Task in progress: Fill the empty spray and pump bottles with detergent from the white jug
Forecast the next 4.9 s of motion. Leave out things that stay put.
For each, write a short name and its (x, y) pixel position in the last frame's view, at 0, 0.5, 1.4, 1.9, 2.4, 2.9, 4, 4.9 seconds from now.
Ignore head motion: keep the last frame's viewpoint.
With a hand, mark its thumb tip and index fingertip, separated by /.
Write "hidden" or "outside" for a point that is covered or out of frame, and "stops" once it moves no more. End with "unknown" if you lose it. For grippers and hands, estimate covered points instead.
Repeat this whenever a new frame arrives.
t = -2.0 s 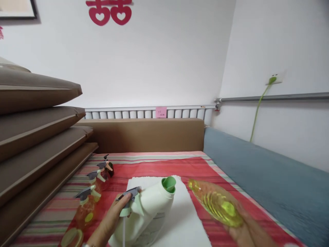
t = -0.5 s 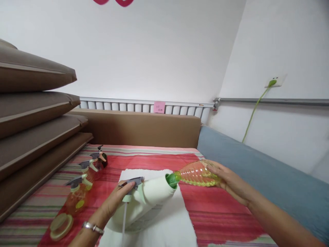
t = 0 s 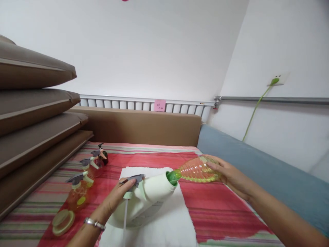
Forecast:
white detergent jug: (145, 201) (145, 200) (143, 200) (141, 200) (137, 199) (142, 181) (152, 168) (152, 168)
ribbed yellow clear bottle: (198, 170) (198, 167) (180, 162) (182, 161) (186, 159) (194, 173) (167, 191) (157, 202)
gray spray trigger head with tube: (131, 183) (131, 183) (130, 184) (128, 186) (123, 184) (121, 171) (126, 165) (134, 168)
left hand: (135, 178)/(140, 177) (135, 178)/(139, 179) (135, 180)/(139, 181) (131, 181)/(138, 180) (126, 180)/(132, 179) (121, 166)/(124, 168) (125, 165)/(124, 162) (135, 166)/(137, 164)
right hand: (207, 161)/(201, 155) (203, 157)/(200, 150) (180, 172)/(168, 146) (181, 164)/(175, 142) (192, 155)/(189, 144) (204, 171)/(196, 168) (178, 184)/(168, 184) (166, 195)/(158, 194)

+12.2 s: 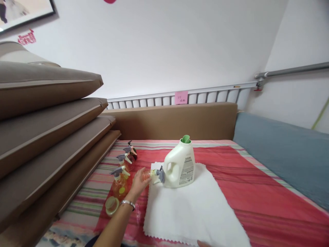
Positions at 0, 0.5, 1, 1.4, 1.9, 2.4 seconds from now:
ribbed yellow clear bottle: (144, 176) (149, 184) stops
gray spray trigger head with tube: (160, 175) (168, 189) stops
left hand: (150, 178)/(145, 168) (152, 199)/(147, 183) (162, 212)/(146, 184) (155, 210)/(145, 182) (154, 212)/(145, 181) (154, 206)/(145, 178)

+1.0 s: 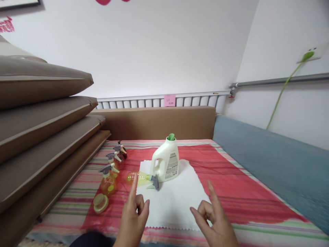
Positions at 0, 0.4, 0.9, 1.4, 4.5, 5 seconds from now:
ribbed yellow clear bottle: (137, 178) (137, 178) (137, 178) (137, 178) (135, 174) (130, 170)
left hand: (147, 197)/(134, 175) (142, 198)/(133, 175) (141, 200)/(134, 174) (141, 195)/(134, 171) (146, 180)/(149, 173) (137, 164)/(140, 181)
right hand: (194, 203)/(208, 181) (193, 203)/(201, 178) (192, 202)/(200, 179) (189, 199)/(196, 177) unknown

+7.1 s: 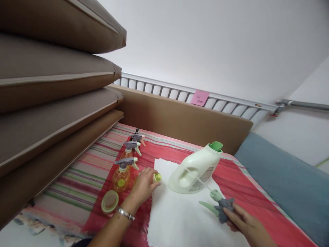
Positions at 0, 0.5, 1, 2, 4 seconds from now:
white detergent jug: (196, 171) (196, 171) (196, 171) (197, 170) (243, 227)
ribbed yellow clear bottle: (149, 180) (150, 181) (158, 184) (163, 185) (170, 197)
gray spray trigger head with tube: (223, 208) (170, 199) (167, 183) hidden (154, 176)
left hand: (160, 183)/(159, 175) (157, 175)/(156, 167) (163, 183)/(162, 173) (167, 182)/(166, 173) (181, 195)/(181, 186)
right hand: (217, 208)/(218, 210) (172, 197)/(172, 201) (161, 182)/(160, 187) (189, 160)/(187, 163) (264, 233)/(250, 228)

